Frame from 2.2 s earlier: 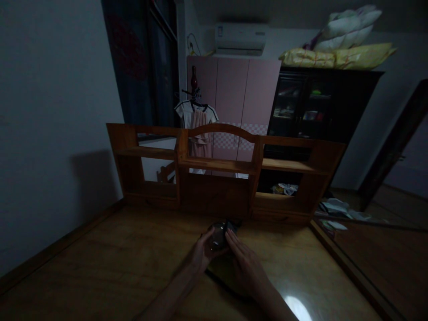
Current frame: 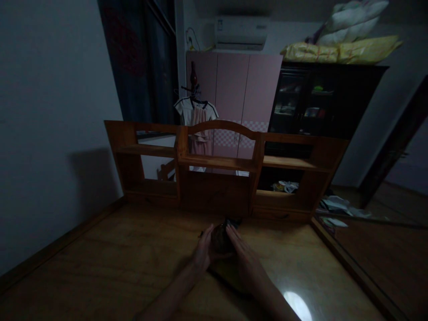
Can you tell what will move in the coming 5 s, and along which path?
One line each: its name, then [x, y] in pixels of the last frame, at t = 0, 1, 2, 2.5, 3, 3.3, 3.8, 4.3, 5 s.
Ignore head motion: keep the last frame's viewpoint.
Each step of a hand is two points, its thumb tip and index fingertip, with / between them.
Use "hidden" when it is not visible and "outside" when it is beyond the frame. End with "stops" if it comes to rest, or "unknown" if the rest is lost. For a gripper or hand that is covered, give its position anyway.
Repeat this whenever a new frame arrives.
yellow and gray cleaning cloth: [227, 261] [228, 261] [225, 245] [223, 243] [225, 245] [227, 249] [228, 254] stops
right hand: [239, 253]/[230, 231] [240, 253]/[232, 229] [238, 265]/[218, 241] [236, 260]/[217, 241] [243, 256]/[223, 240] [244, 256]/[227, 236] [242, 255]/[235, 229] [239, 261]/[228, 233] [238, 258]/[236, 229]

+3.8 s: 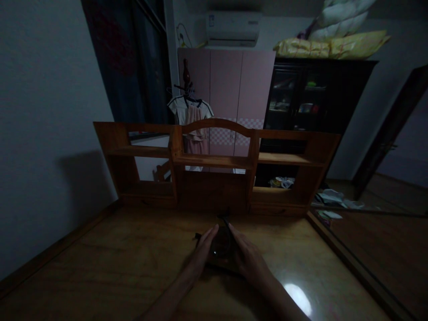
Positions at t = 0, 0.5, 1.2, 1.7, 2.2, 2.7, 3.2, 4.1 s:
small round glass cup: [221, 243] [212, 236] [219, 234] [220, 234] [221, 236] [222, 236] stops
left hand: [217, 229]/[221, 228] [207, 224]/[214, 225] [212, 224]/[218, 225] [213, 225]/[220, 225] [214, 226]/[218, 225] [215, 227]/[219, 225] [216, 228]/[218, 224] [220, 232]/[222, 225]

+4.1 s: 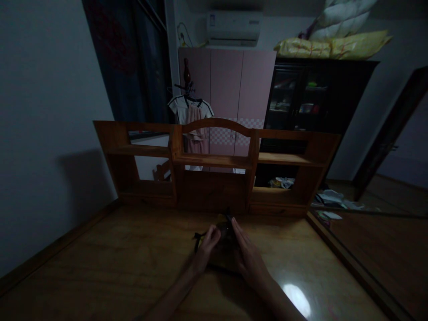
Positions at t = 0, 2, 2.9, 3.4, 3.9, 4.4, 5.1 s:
small round glass cup: [225, 235] [210, 228] [221, 238] [218, 232] [221, 231] [219, 231] [222, 238]
yellow and gray cleaning cloth: [224, 251] [221, 244] [223, 251] [223, 248] [227, 252] [233, 242] [227, 245]
left hand: [220, 232]/[221, 225] [203, 224]/[209, 224] [216, 228]/[221, 226] [211, 224]/[214, 221] [228, 241]/[214, 217] [227, 241]/[216, 218] [228, 249]/[221, 223]
right hand: [239, 250]/[234, 223] [234, 266]/[221, 232] [237, 258]/[230, 225] [237, 259]/[226, 228] [234, 242]/[228, 230] [248, 229]/[247, 226] [237, 248]/[226, 239]

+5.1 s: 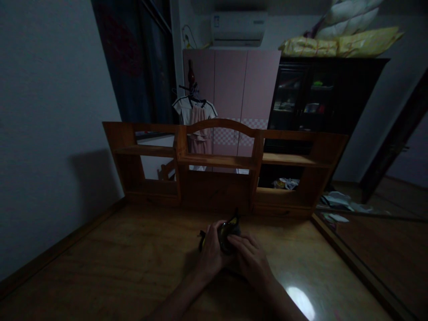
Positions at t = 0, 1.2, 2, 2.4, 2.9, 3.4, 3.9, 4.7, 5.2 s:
left hand: [232, 250]/[225, 223] [223, 244]/[224, 224] [226, 245]/[225, 224] [225, 247]/[225, 224] [229, 246]/[225, 225] [227, 245]/[226, 224] [227, 244]/[226, 225] [224, 246]/[224, 225] [219, 245]/[222, 221]
right hand: [241, 249]/[230, 239] [236, 257]/[225, 240] [234, 266]/[227, 235] [236, 267]/[228, 238] [234, 262]/[229, 248] [236, 262]/[231, 253] [238, 259]/[229, 247] [236, 251]/[227, 235] [236, 251]/[227, 236]

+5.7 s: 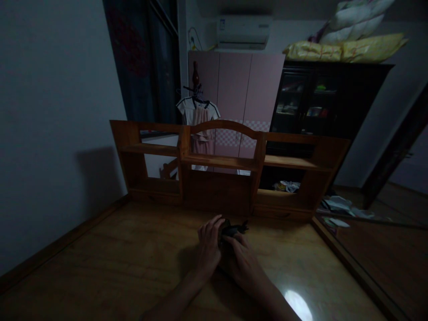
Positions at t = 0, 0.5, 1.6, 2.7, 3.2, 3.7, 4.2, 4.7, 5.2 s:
small round glass cup: [226, 232] [226, 233] [229, 234] [229, 235] [228, 233] [225, 233] [228, 236] [229, 241] [226, 235]
yellow and gray cleaning cloth: [229, 248] [230, 250] [230, 252] [231, 253] [229, 252] [231, 255] [240, 255] [236, 257] [233, 254]
left hand: [217, 236]/[224, 221] [218, 238]/[224, 221] [219, 239]/[226, 223] [221, 242]/[228, 223] [220, 235]/[224, 222] [217, 235]/[221, 220] [228, 242]/[224, 222] [230, 248]/[228, 225] [224, 240]/[223, 221]
right hand: [237, 259]/[224, 238] [236, 253]/[223, 240] [233, 251]/[224, 237] [233, 252]/[224, 240] [232, 251]/[222, 239] [235, 249]/[227, 242] [249, 239]/[247, 230] [240, 250]/[230, 237] [240, 250]/[230, 238]

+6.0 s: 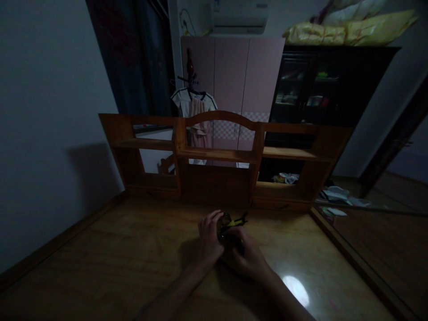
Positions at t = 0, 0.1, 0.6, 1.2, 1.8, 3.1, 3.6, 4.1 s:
yellow and gray cleaning cloth: [232, 245] [232, 245] [235, 252] [233, 258] [235, 250] [230, 253] [232, 254] [236, 254]
left hand: [221, 232]/[223, 214] [220, 233]/[223, 214] [219, 236]/[226, 217] [222, 235]/[225, 214] [228, 241]/[231, 215] [215, 227]/[218, 210] [226, 232]/[220, 211] [233, 245]/[224, 215]
right hand: [236, 247]/[228, 235] [234, 246]/[228, 235] [227, 249]/[225, 239] [227, 245]/[224, 238] [235, 249]/[228, 242] [237, 249]/[223, 228] [239, 244]/[229, 235] [243, 243]/[233, 234]

